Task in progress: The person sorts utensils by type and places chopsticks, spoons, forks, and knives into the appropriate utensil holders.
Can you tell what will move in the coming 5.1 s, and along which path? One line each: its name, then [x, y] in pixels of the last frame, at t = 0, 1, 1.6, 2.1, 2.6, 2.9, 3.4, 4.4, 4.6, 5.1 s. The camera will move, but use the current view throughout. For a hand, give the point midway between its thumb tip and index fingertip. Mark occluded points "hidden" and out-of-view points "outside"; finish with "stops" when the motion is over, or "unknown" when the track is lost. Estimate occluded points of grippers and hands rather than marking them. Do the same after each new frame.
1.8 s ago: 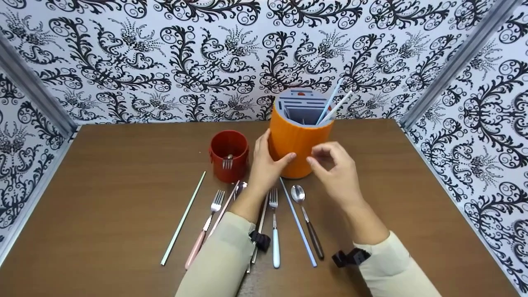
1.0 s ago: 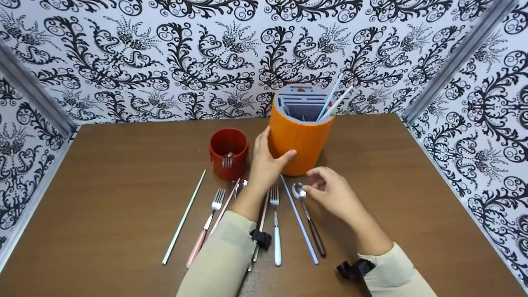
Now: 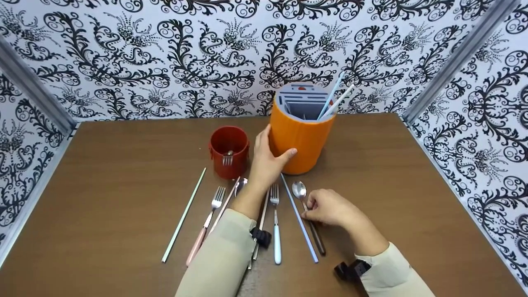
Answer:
metal spoon with dark handle: [308, 215] [310, 210] [310, 208] [308, 207] [308, 206] [308, 204] [307, 201] [311, 181] [315, 164] [326, 120]
right hand: [309, 216] [315, 216] [315, 215] [314, 214] [313, 211] [314, 209] [314, 206] [310, 184] [314, 168] [325, 125]

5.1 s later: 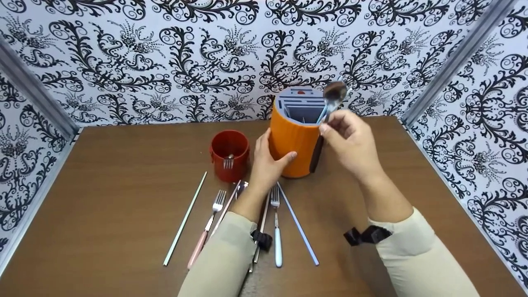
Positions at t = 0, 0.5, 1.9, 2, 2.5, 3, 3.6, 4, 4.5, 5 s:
metal spoon with dark handle: [325, 124] [326, 94] [301, 106] [301, 107] [295, 111] [295, 116] stops
right hand: [324, 128] [327, 96] [304, 108] [304, 109] [301, 111] [296, 115] [304, 118] [311, 128] [315, 151] [311, 165]

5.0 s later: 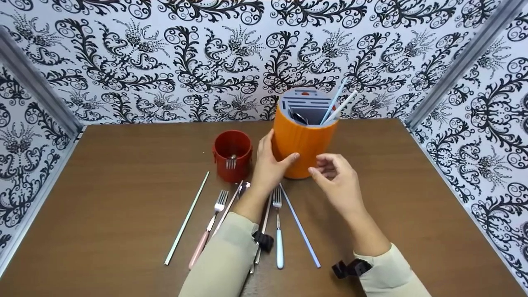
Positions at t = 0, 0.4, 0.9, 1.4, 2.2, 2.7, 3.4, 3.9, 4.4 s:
periwinkle blue chopstick: [299, 225] [299, 225] [299, 225] [299, 225] [302, 223] [303, 222] [305, 221] [309, 217] [315, 213]
right hand: [314, 167] [306, 179] [299, 200] [295, 213] [303, 222] [304, 221] [305, 221] [309, 218] [315, 212]

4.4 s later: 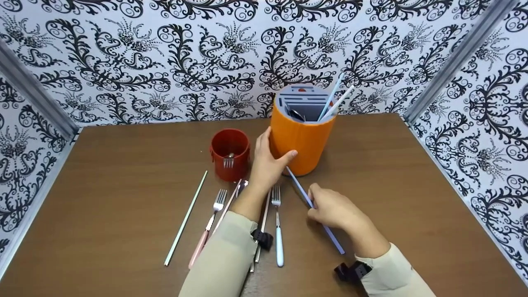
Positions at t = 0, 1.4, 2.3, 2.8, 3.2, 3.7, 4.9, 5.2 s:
periwinkle blue chopstick: [314, 210] [323, 197] [333, 167] [362, 128] [379, 101] [392, 84] [350, 92] [335, 102]
right hand: [314, 209] [324, 197] [334, 170] [360, 135] [375, 106] [381, 90] [342, 104] [340, 106]

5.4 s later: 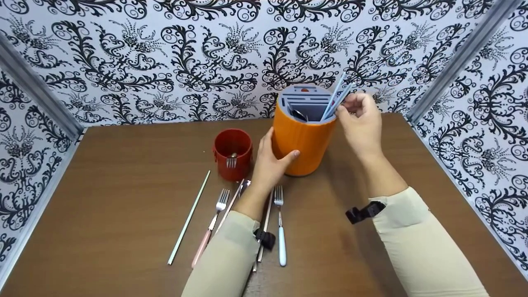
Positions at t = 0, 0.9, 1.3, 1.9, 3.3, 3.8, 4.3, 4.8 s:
right hand: [344, 107] [342, 126] [333, 144] [318, 160] [296, 178] [282, 195] [280, 213] [283, 220]

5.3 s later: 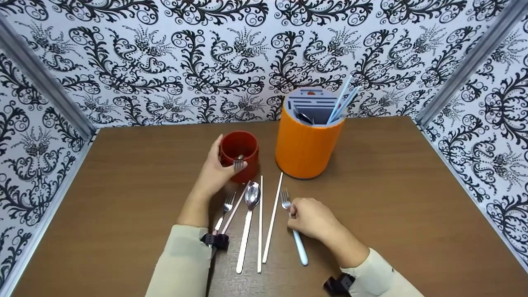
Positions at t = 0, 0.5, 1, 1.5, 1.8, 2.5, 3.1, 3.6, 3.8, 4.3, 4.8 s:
fork with light blue handle: [295, 228] [301, 221] [299, 218] [300, 218] [300, 218] [298, 213] [295, 199] [287, 178] [282, 166] [269, 142] [255, 142]
right hand: [295, 222] [300, 220] [300, 219] [299, 220] [298, 218] [297, 211] [294, 196] [288, 175] [284, 165] [273, 138] [257, 140]

